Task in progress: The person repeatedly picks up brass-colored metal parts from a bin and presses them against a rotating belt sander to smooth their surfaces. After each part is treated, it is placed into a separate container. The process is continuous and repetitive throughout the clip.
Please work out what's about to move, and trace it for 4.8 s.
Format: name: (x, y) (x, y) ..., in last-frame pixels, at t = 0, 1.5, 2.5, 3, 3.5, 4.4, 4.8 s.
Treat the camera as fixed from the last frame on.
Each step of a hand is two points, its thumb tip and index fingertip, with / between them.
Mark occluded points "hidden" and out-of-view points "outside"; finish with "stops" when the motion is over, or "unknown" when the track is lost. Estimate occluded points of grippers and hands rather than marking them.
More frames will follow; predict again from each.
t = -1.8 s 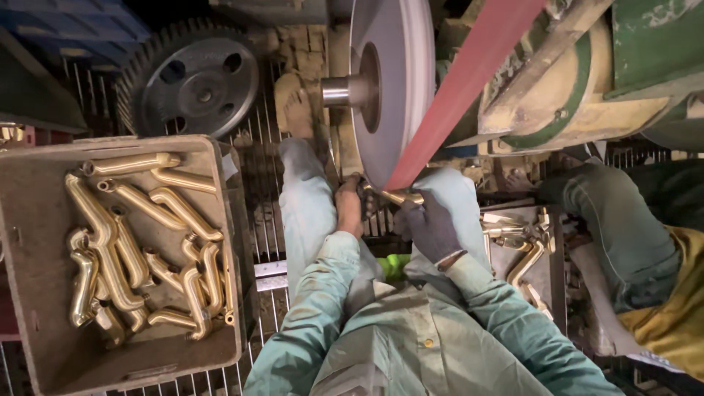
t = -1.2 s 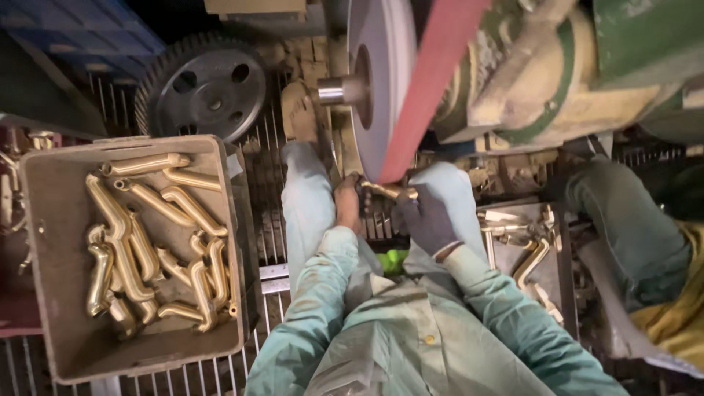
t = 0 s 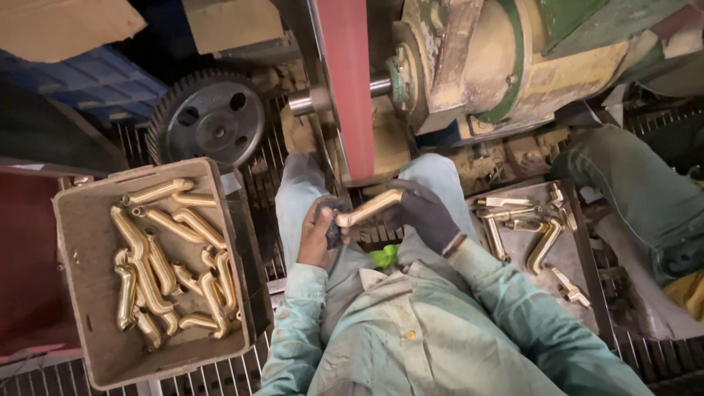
bent brass spout: (371, 207) (367, 184) (363, 202) (352, 191) (368, 185) (353, 199) (363, 191)
dark cloth pad: (332, 223) (342, 204) (331, 223) (323, 211) (342, 206) (331, 222) (342, 214)
left hand: (326, 206)/(337, 199) (338, 186)/(343, 184) (325, 206)/(335, 199) (322, 201)/(324, 191) (343, 197)/(341, 189) (331, 206)/(332, 204) (343, 199)/(343, 196)
right hand: (407, 192)/(391, 182) (389, 179)/(381, 187) (393, 182)/(381, 191) (384, 178)/(381, 178) (391, 179)/(384, 186) (375, 184)/(376, 181) (372, 189)/(380, 166)

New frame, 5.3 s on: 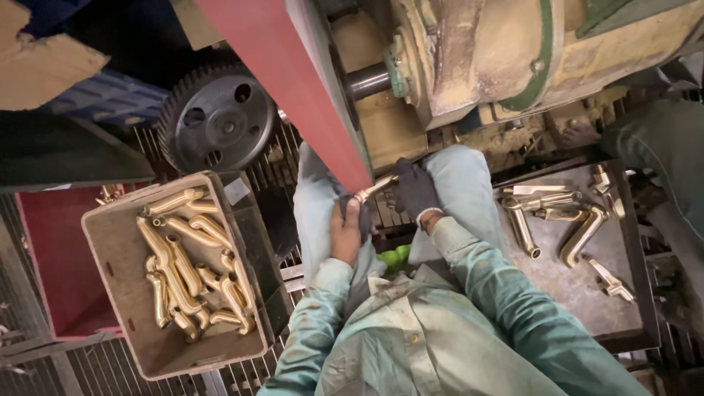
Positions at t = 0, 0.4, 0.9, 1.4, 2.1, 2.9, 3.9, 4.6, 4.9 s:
bent brass spout: (376, 186) (362, 193) (363, 194) (372, 189) (364, 192) (361, 190) (364, 197) (368, 190) (366, 186)
dark cloth pad: (354, 213) (344, 221) (348, 224) (358, 220) (355, 224) (349, 223) (335, 211) (342, 210) (346, 202)
left hand: (351, 198)/(358, 195) (336, 208)/(347, 208) (339, 207)/(351, 206) (349, 202)/(362, 202) (342, 204)/(358, 204) (341, 206)/(355, 208) (322, 194)/(337, 192) (331, 193)/(343, 193) (335, 183)/(346, 188)
right hand: (401, 158)/(395, 169) (388, 166)/(381, 178) (388, 163)/(385, 175) (396, 158)/(391, 170) (389, 159)/(386, 173) (387, 167)/(382, 172) (385, 201)/(387, 185) (393, 176)/(393, 183) (391, 174)/(391, 180)

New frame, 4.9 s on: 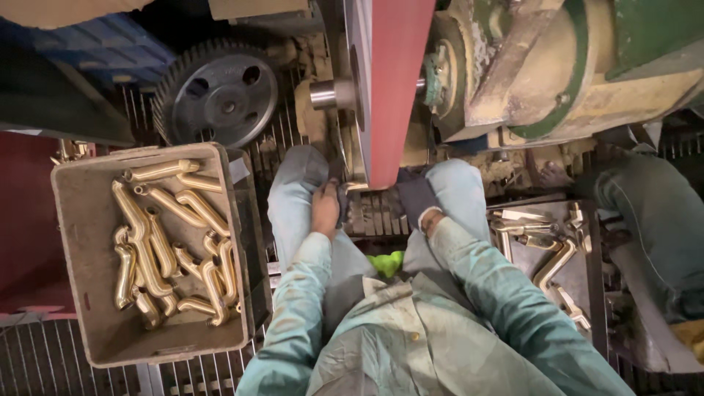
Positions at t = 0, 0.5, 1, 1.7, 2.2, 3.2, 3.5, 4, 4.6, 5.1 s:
bent brass spout: (364, 186) (385, 200) (389, 217) (394, 206) (388, 191) (398, 185) (390, 182) stops
dark cloth pad: (340, 199) (346, 205) (346, 212) (352, 207) (355, 199) (358, 189) (362, 193) (360, 204) (359, 194) (351, 186)
left hand: (333, 179)/(342, 185) (338, 189)/(348, 186) (345, 201)/(349, 190) (349, 194)/(352, 184) (352, 183)/(355, 174) (352, 177)/(356, 177) (356, 174)/(361, 176) (354, 178)/(361, 181) (352, 173)/(364, 180) (343, 170)/(348, 170)
right hand: (392, 176)/(391, 182) (408, 207)/(413, 190) (413, 229)/(422, 213) (418, 215)/(424, 193) (419, 188)/(417, 181) (416, 193)/(423, 179) (417, 172)/(415, 175) (417, 180)/(415, 173) (411, 165)/(405, 176) (409, 187)/(413, 176)

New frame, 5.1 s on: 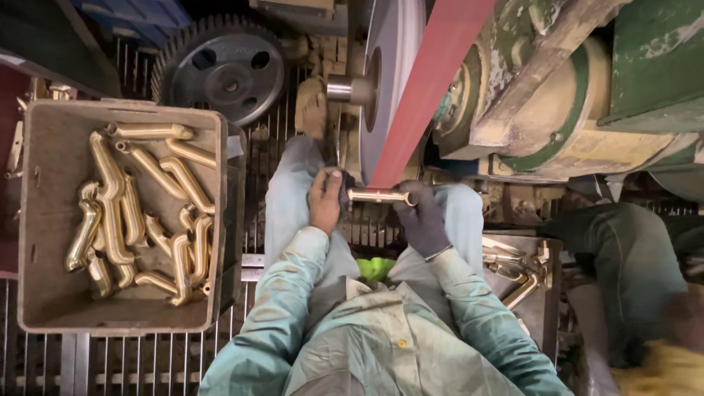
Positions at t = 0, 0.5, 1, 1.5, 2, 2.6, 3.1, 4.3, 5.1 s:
bent brass spout: (380, 197) (373, 192) (386, 236) (395, 246) (488, 243) (485, 279) hidden hidden hidden
dark cloth pad: (343, 191) (343, 200) (345, 212) (349, 222) (324, 220) (297, 239) (288, 225) hidden hidden
left hand: (338, 174)/(342, 176) (336, 179)/(349, 188) (342, 198)/(347, 195) (348, 208)/(351, 204) (307, 204)/(323, 201) (293, 223)/(296, 212) (311, 229)/(293, 205) (219, 201)/(214, 199) (207, 182)/(190, 173)
right hand: (402, 201)/(407, 191) (397, 179)/(390, 191) (402, 255)/(412, 239) (411, 258)/(422, 246) (501, 266)/(508, 258) (487, 299)/(492, 300) (484, 269)/(486, 266) (393, 237)/(396, 217) (391, 235)/(394, 215)

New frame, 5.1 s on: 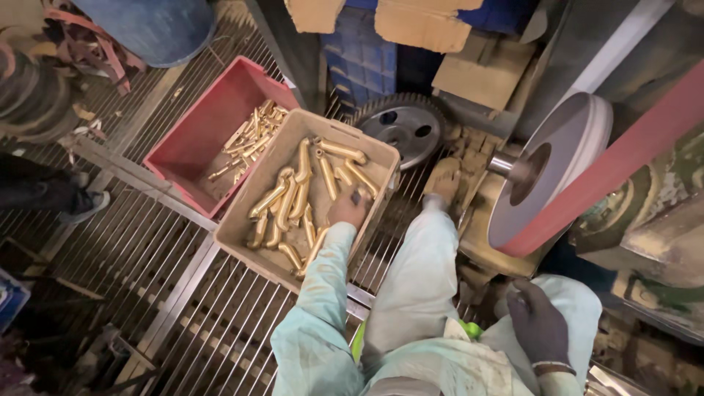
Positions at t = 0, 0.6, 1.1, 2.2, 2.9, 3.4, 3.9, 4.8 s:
bent brass spout: (348, 180) (444, 235) (528, 297) (511, 294) (510, 292) (512, 292) (509, 296) (517, 275)
dark cloth pad: hidden (400, 241) outside hidden hidden (434, 277) (476, 268) (484, 277)
left hand: (365, 195)/(356, 184) (415, 232)/(424, 223) outside outside outside (448, 280)/(446, 258) (493, 258)/(496, 255) (489, 256)/(499, 264)
right hand: (511, 299)/(518, 284) (497, 302)/(515, 267) (513, 332)/(511, 319) (509, 335)/(507, 325) (506, 330)/(507, 322) (511, 328)/(508, 315) (511, 330)/(521, 315) (529, 280)/(530, 294)

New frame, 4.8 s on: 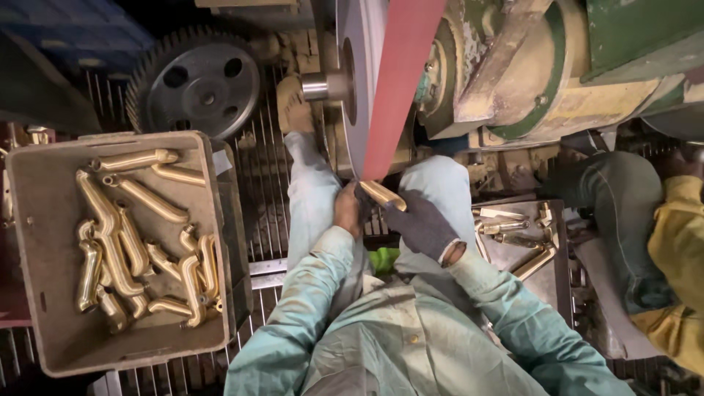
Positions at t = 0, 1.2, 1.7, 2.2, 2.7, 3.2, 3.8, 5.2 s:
bent brass spout: (382, 195) (381, 195) (372, 193) (361, 184) (373, 200) (386, 215) (388, 198) (386, 194)
dark cloth pad: (363, 202) (368, 206) (362, 200) (359, 201) (358, 207) (353, 216) (364, 210) hidden
left hand: (356, 179)/(369, 182) (355, 180)/(369, 180) (349, 179)/(363, 178) (344, 179)/(358, 180) (350, 187)/(361, 190) (346, 192)/(358, 189) (352, 187)/(368, 187) (356, 187)/(369, 190)
right hand: (387, 207)/(397, 214) (379, 199)/(386, 211) (378, 200)/(379, 207) (375, 194)/(381, 205) (394, 223)/(391, 226) (399, 247)/(407, 217) (403, 208)/(412, 191) (408, 200)/(406, 205)

